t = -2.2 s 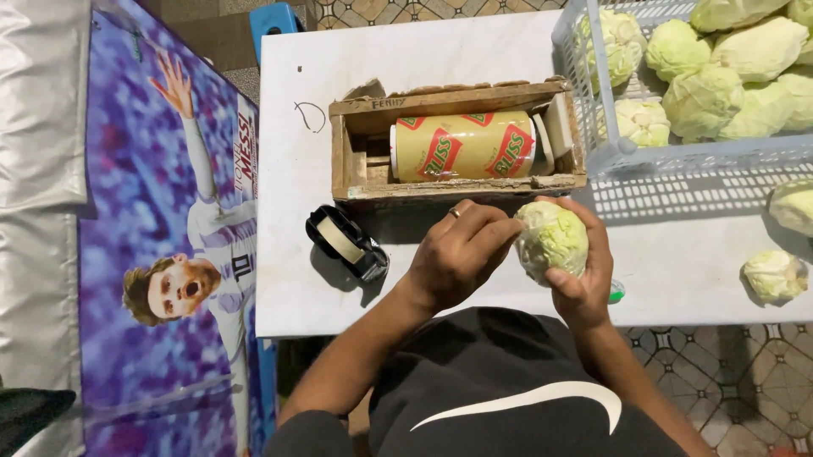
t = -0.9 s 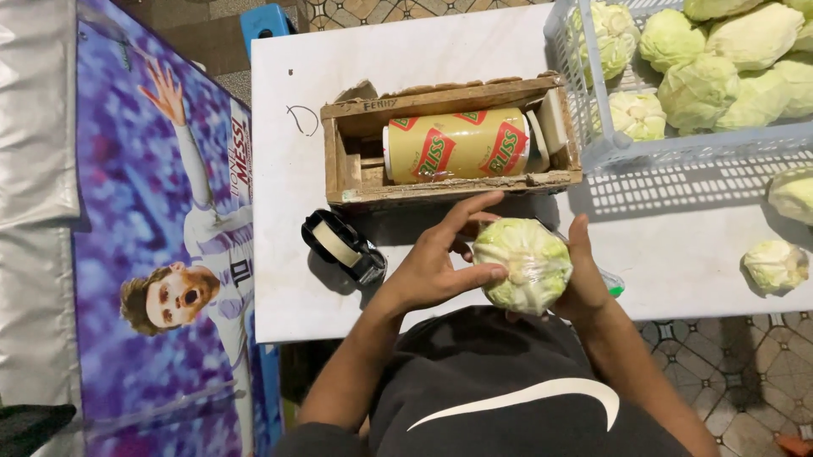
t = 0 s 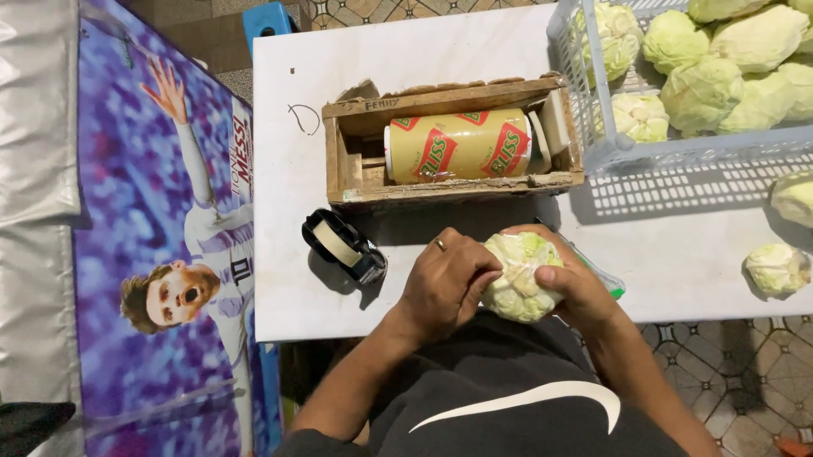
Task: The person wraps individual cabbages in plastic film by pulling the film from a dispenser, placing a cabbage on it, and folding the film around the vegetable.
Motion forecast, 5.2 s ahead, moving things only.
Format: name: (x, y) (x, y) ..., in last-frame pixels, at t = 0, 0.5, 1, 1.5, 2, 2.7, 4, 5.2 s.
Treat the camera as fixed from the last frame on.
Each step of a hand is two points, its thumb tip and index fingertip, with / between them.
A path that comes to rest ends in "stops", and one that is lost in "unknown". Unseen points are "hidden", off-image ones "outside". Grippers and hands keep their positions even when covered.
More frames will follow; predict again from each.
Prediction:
film-wrapped small cabbage: (521, 275) (522, 287) (524, 288) (517, 291) (512, 298) (504, 282) (495, 299) (453, 255)
left hand: (499, 273)/(502, 267) (491, 258)/(487, 253) (505, 281)/(501, 277) (491, 257)/(490, 253) (496, 268)/(493, 268) (499, 257)/(494, 249) (509, 282)/(502, 278) (438, 253)/(433, 229)
right hand: (538, 269)/(502, 229) (537, 289)/(505, 241) (537, 288)/(507, 239) (532, 298)/(505, 238) (537, 316)/(504, 251) (508, 274)/(500, 240) (505, 296)/(488, 250) (466, 259)/(471, 225)

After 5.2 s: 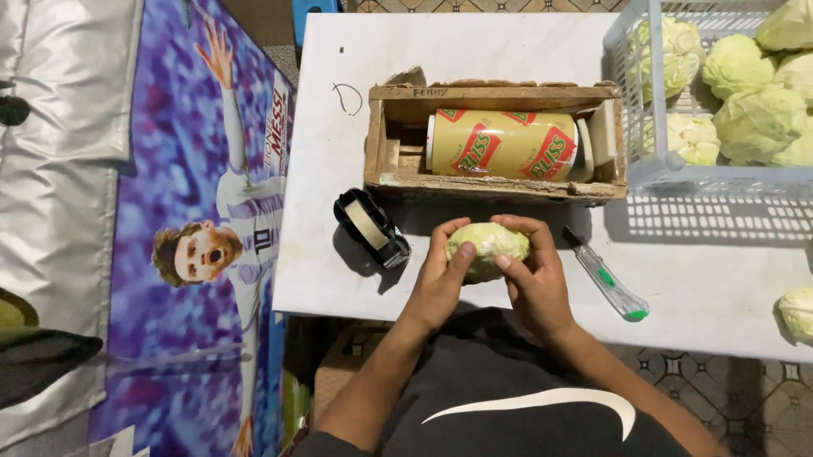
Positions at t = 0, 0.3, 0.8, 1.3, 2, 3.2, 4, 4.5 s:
film-wrapped small cabbage: (486, 250) (471, 240) (467, 238) (474, 236) (483, 231) (323, 199) stops
left hand: (473, 246)/(468, 222) (485, 258)/(438, 209) (458, 241)/(454, 235) (452, 235)/(450, 228) (473, 235)/(475, 227) (358, 206)/(290, 187) (360, 195)/(293, 188) (363, 194)/(293, 186)
right hand: (500, 255)/(508, 223) (480, 252)/(494, 214) (468, 264)/(487, 219) (473, 260)/(496, 222) (477, 255)/(508, 216) (386, 248)/(386, 238) (392, 262)/(403, 270) (394, 267)/(402, 274)

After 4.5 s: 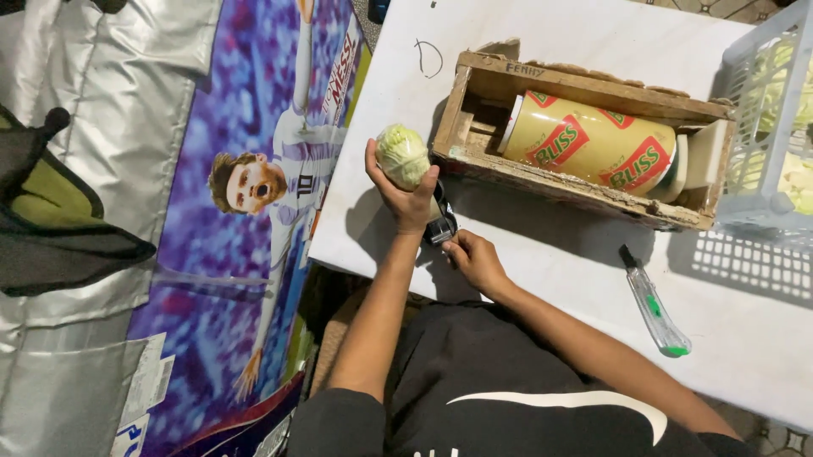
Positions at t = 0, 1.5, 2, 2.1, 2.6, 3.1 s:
film-wrapped small cabbage: (401, 156) (478, 182) (482, 187) (485, 188) (489, 195) (500, 207)
left hand: (440, 164)/(369, 140) (514, 218)/(454, 144) (520, 222)/(462, 148) (526, 225)/(468, 152) (518, 236)/(475, 155) (529, 253)/(493, 168)
right hand: (444, 244)/(450, 253) (510, 223)/(511, 186) (521, 217)/(519, 199) (522, 215)/(519, 199) (515, 219)/(533, 192) (529, 234)/(534, 198)

